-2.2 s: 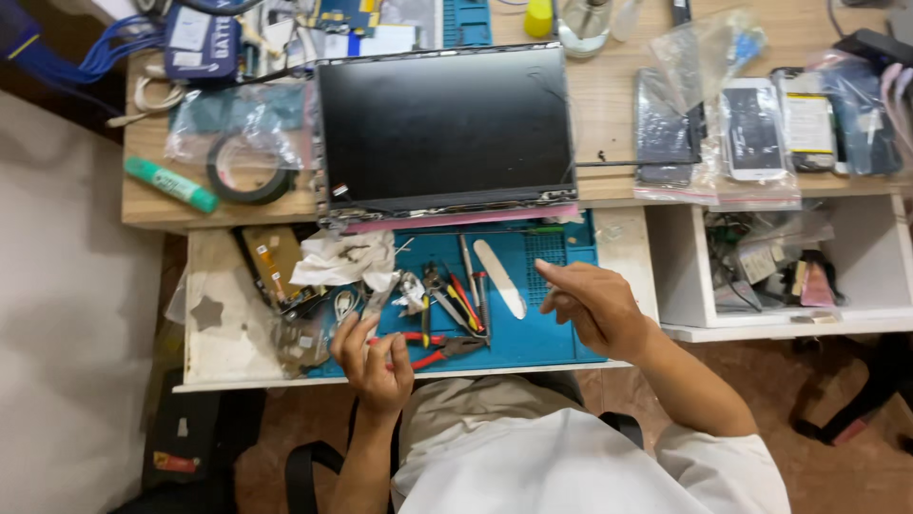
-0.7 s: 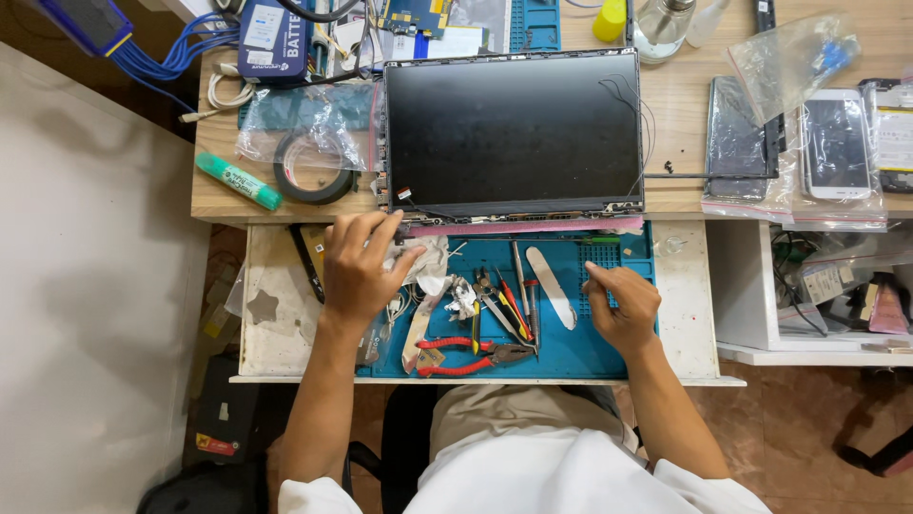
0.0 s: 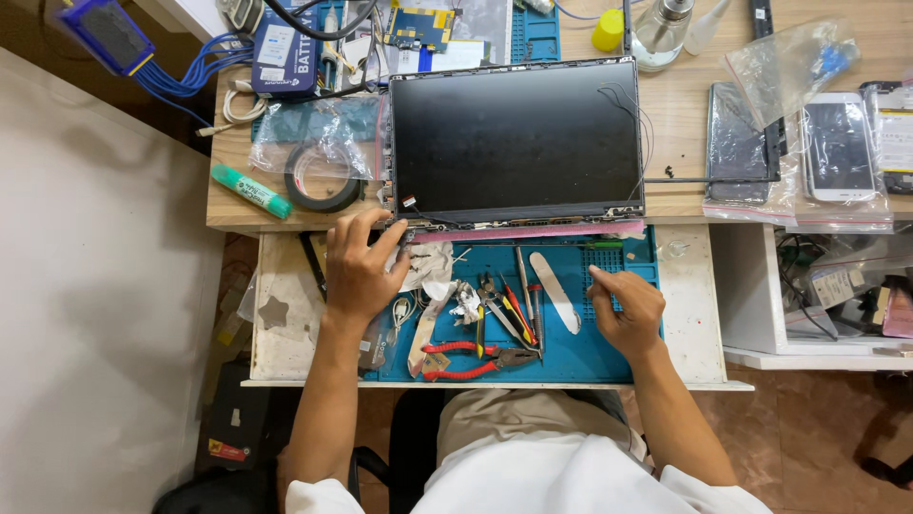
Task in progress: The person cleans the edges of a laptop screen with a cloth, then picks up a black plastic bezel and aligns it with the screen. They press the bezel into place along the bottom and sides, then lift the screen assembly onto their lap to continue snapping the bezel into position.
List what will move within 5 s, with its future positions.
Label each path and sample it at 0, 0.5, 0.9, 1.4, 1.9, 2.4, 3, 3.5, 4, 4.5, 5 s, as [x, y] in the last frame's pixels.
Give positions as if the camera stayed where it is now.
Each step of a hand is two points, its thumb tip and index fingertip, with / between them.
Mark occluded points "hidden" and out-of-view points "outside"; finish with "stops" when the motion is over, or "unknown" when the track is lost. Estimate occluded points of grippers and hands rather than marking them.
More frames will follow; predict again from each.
left hand: [403, 246]/[405, 225] [392, 220]/[395, 228] [399, 219]/[395, 220] [410, 219]/[406, 213] [405, 221]/[404, 222] [404, 223]/[405, 222] [403, 223]/[404, 221] [404, 223]/[406, 221] [402, 217]/[402, 217] [396, 219]/[389, 216] [391, 216]/[384, 213]
right hand: [597, 280]/[587, 271] [601, 282]/[590, 272] [599, 283]/[588, 274] [600, 284]/[588, 275] [596, 284]/[584, 274] [594, 284]/[584, 275] [596, 284]/[584, 276] [597, 284]/[585, 276] [599, 281]/[590, 274] [651, 261]/[658, 232] [657, 241]/[665, 221]

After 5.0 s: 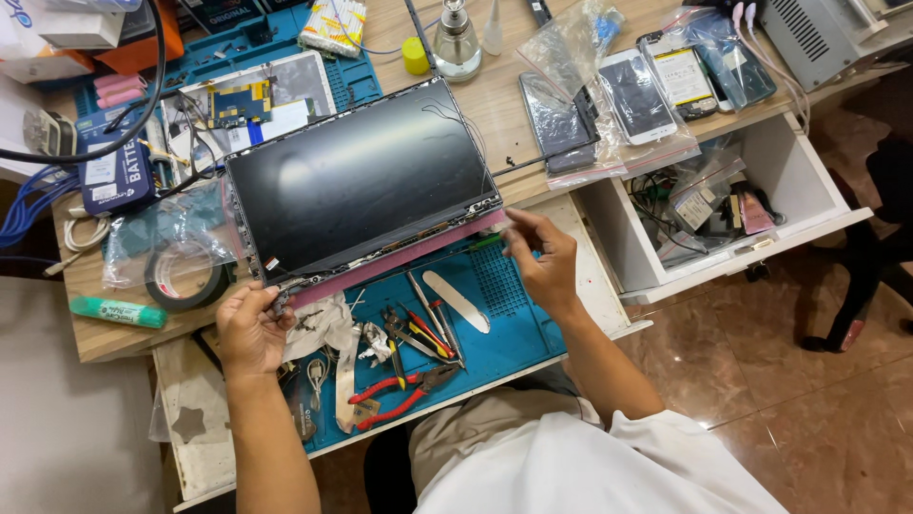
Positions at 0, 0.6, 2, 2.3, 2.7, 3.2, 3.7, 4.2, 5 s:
laptop screen assembly: [361, 181] [361, 183] [352, 152] [359, 167] [377, 196] stops
left hand: [272, 289]/[265, 288] [273, 289]/[269, 288] [241, 280]/[237, 255] [245, 292]/[242, 264] [287, 309]/[284, 285] [292, 319]/[285, 288] [301, 327]/[273, 288] [309, 329]/[293, 304] [281, 322]/[262, 301]
right hand: [508, 231]/[506, 212] [496, 223]/[498, 194] [515, 183]/[515, 156] [519, 193]/[521, 164] [519, 218]/[521, 198] [518, 222]/[518, 201] [516, 223]/[518, 202] [512, 226]/[512, 202] [511, 228]/[512, 203]

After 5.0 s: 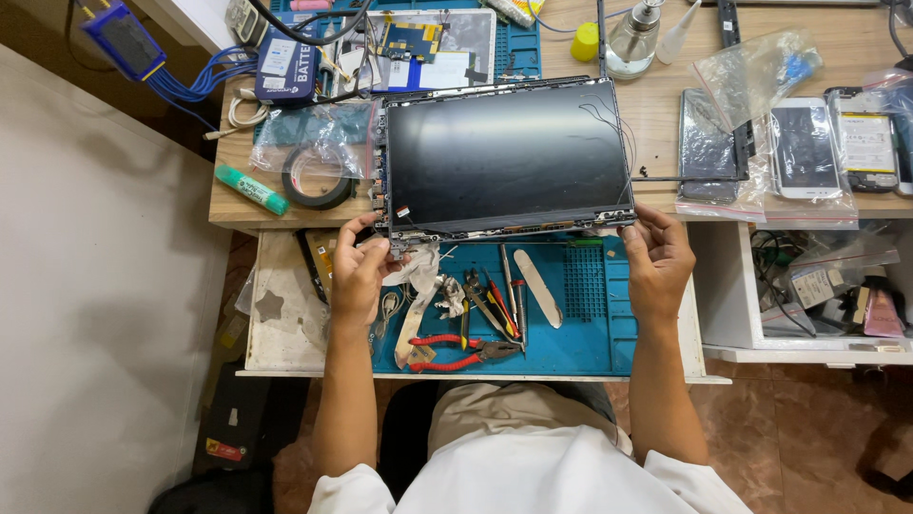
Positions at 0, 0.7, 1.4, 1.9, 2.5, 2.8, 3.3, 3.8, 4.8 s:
large crumpled white tissue: [415, 266] [415, 266] [415, 266] [415, 266] [415, 266] [415, 266] [415, 266] [412, 278] [482, 338]
small stained tissue wad: [451, 296] [451, 296] [451, 296] [451, 296] [451, 296] [451, 296] [451, 296] [431, 290] hidden
left hand: [384, 241]/[373, 218] [391, 233]/[391, 229] [388, 234]/[389, 230] [385, 244]/[384, 231] [347, 265]/[381, 299] [379, 284]/[398, 297] [448, 319]/[444, 300] [420, 298]/[419, 290] [479, 296]/[479, 282]
right hand: [629, 228]/[640, 206] [627, 230]/[637, 207] [618, 232]/[635, 201] [618, 235]/[640, 199] [626, 243]/[610, 256] [598, 261]/[574, 273] [538, 277]/[532, 266] [544, 277]/[538, 277] [481, 336]/[469, 279]

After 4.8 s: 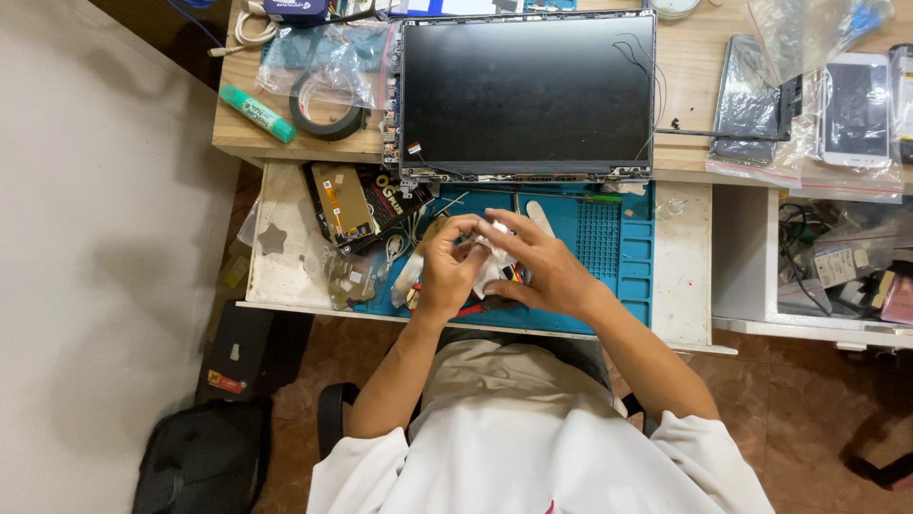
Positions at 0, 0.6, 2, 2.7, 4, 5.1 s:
large crumpled white tissue: [489, 260] [521, 248] [511, 255] [413, 270] hidden hidden
gold-backed phone display panel: [341, 201] [341, 201] [360, 209] [316, 220] [220, 328] [241, 275]
small clear plastic bag: [352, 276] [352, 276] [352, 276] [352, 276] [352, 276] [328, 246]
left hand: [486, 243]/[487, 228] [308, 228]/[294, 221] [379, 246]/[346, 225] [325, 257]/[313, 236] [261, 328]/[231, 323] [256, 272]/[254, 279]
right hand: [485, 283]/[478, 221] [521, 245]/[518, 225] [519, 251]/[516, 233] [449, 258]/[440, 248] [323, 277]/[266, 218] [359, 244]/[351, 241]

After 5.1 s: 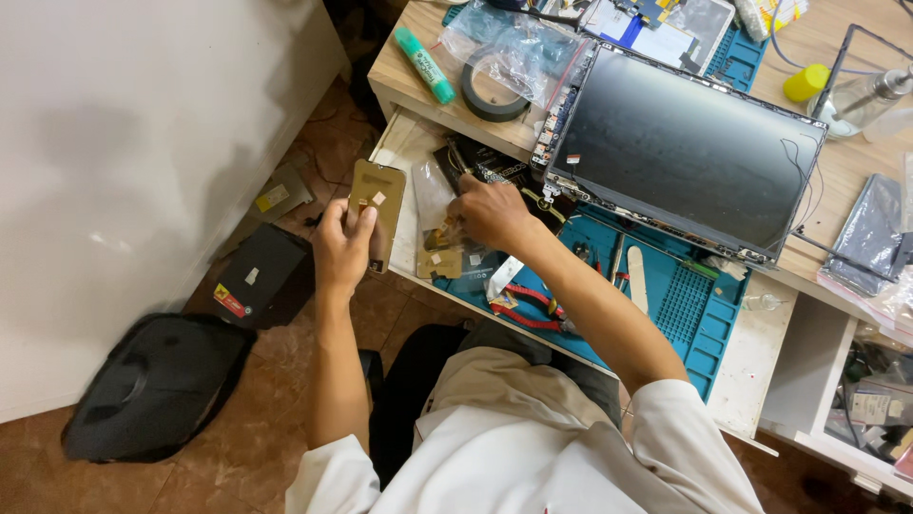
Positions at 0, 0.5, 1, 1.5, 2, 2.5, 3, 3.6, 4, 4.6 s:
large crumpled white tissue: hidden hidden hidden hidden hidden hidden [509, 257] [433, 235] stops
gold-backed phone display panel: [375, 211] [398, 208] [396, 206] [409, 214] [420, 206] [433, 213] stops
black OG Plus screen protector pack: [549, 204] [549, 204] [549, 204] [549, 204] [549, 204] [549, 204] [549, 204] [534, 220] [512, 194] [490, 182]
small clear plastic bag: [439, 214] [441, 221] [470, 242] [490, 300] [514, 313] [541, 286] [491, 257] [428, 248] stops
left hand: [372, 213]/[361, 218] [396, 202]/[384, 210] [390, 198]/[380, 196] [403, 209]/[386, 196] [426, 214]/[406, 181] [546, 277]/[551, 272] [495, 253]/[498, 243] [417, 237]/[416, 224] [414, 236]/[413, 225] [418, 235]/[419, 231]
right hand: [464, 223]/[456, 217] [470, 226]/[452, 206] [473, 222]/[469, 221] [466, 267]/[472, 245] [503, 292]/[502, 263] [550, 261]/[563, 227] [503, 273]/[519, 223] [542, 240]/[537, 207] [534, 234]/[508, 212] [500, 241]/[481, 191]

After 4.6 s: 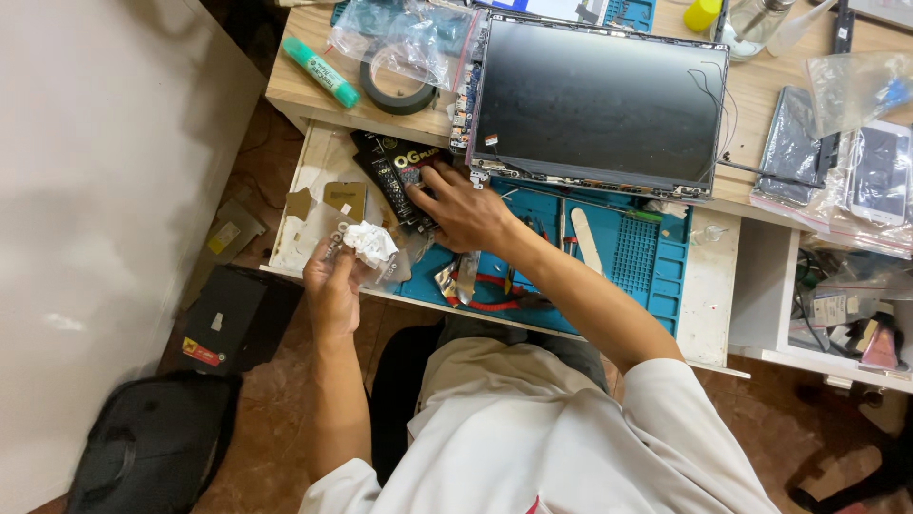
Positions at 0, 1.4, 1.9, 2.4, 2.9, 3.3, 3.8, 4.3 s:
large crumpled white tissue: [369, 244] [308, 208] [380, 206] [397, 197] [412, 188] stops
black OG Plus screen protector pack: [415, 176] [393, 206] [385, 213] [399, 194] [419, 181] stops
black printed screen protector pack: [384, 174] [366, 172] [378, 245] [401, 240] [418, 230] stops
small clear plastic bag: [359, 253] [289, 214] [373, 212] [390, 203] [408, 197] stops
flat silver metal strip: [468, 273] [468, 273] [468, 273] [468, 273] [468, 273] [490, 244] [473, 232] [456, 234]
left hand: [352, 245]/[352, 241] [287, 214]/[281, 208] [366, 201]/[350, 196] [375, 196]/[351, 153] [360, 177]/[332, 158] [496, 285]/[476, 261] [454, 268]/[457, 253] [446, 258]/[432, 239]
right hand: [442, 231]/[408, 186] [396, 249]/[387, 233] [411, 284]/[404, 255] [452, 285]/[444, 264] [513, 244]/[511, 240] [501, 220]/[481, 199] [497, 213]/[486, 204] [494, 229]/[499, 220]

